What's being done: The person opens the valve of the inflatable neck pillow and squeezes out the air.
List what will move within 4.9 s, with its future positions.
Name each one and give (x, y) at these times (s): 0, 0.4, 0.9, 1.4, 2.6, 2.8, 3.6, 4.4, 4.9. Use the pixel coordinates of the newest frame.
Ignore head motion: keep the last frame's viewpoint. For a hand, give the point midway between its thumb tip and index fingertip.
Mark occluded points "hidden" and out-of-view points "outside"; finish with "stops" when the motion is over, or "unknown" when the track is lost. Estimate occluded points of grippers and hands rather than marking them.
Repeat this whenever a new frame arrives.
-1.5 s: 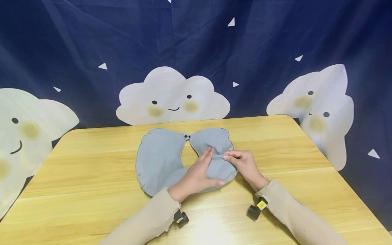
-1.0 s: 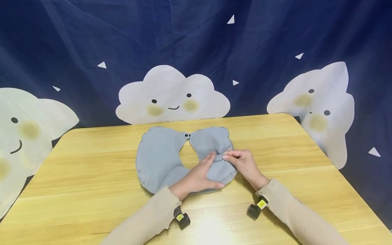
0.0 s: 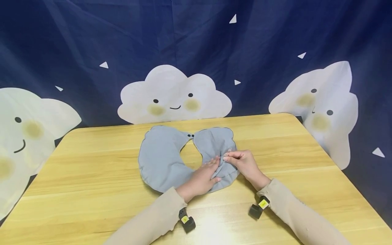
left hand: (219, 168) (219, 169) (219, 169) (219, 170) (152, 135) (158, 140) (169, 153) (159, 136) (172, 140)

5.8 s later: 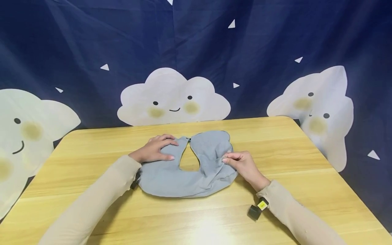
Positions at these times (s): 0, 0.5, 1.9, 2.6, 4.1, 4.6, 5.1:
gray inflatable neck pillow: (181, 177) (181, 177) (181, 176) (183, 178) (193, 181) (193, 181) (199, 178)
left hand: (174, 152) (174, 149) (172, 146) (173, 174) (184, 186) (186, 186) (194, 179)

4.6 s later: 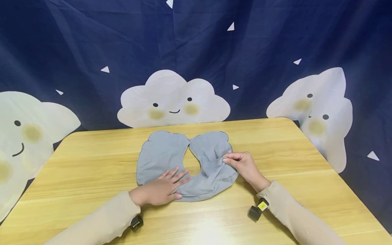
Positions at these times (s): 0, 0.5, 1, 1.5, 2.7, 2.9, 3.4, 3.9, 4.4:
gray inflatable neck pillow: (194, 182) (199, 180) (173, 167) (174, 169) (175, 169) (175, 168) (193, 185) (202, 183) (205, 181)
left hand: (186, 188) (194, 181) (211, 180) (212, 182) (214, 182) (215, 177) (214, 140) (224, 135) (225, 143)

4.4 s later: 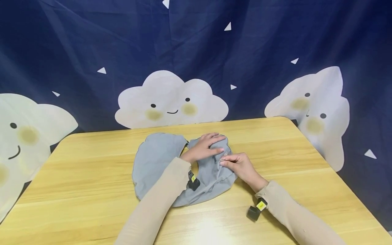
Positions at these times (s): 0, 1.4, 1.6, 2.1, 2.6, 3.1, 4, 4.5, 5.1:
gray inflatable neck pillow: (203, 181) (205, 181) (205, 181) (206, 181) (206, 181) (209, 181) (203, 182) (183, 182) (181, 183)

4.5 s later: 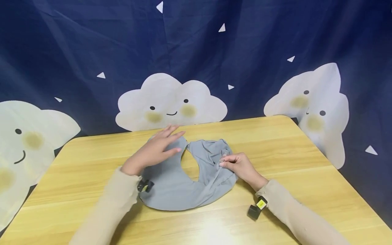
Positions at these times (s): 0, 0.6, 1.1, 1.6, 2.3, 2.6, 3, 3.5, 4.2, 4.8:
left hand: (181, 141) (169, 143) (172, 149) (173, 151) (171, 151) (170, 159) (173, 165) (173, 165) (173, 161) (175, 170)

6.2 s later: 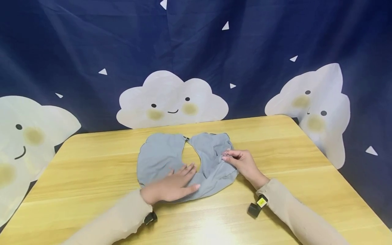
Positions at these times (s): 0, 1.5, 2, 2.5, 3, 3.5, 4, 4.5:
left hand: (198, 176) (218, 169) (222, 152) (222, 156) stops

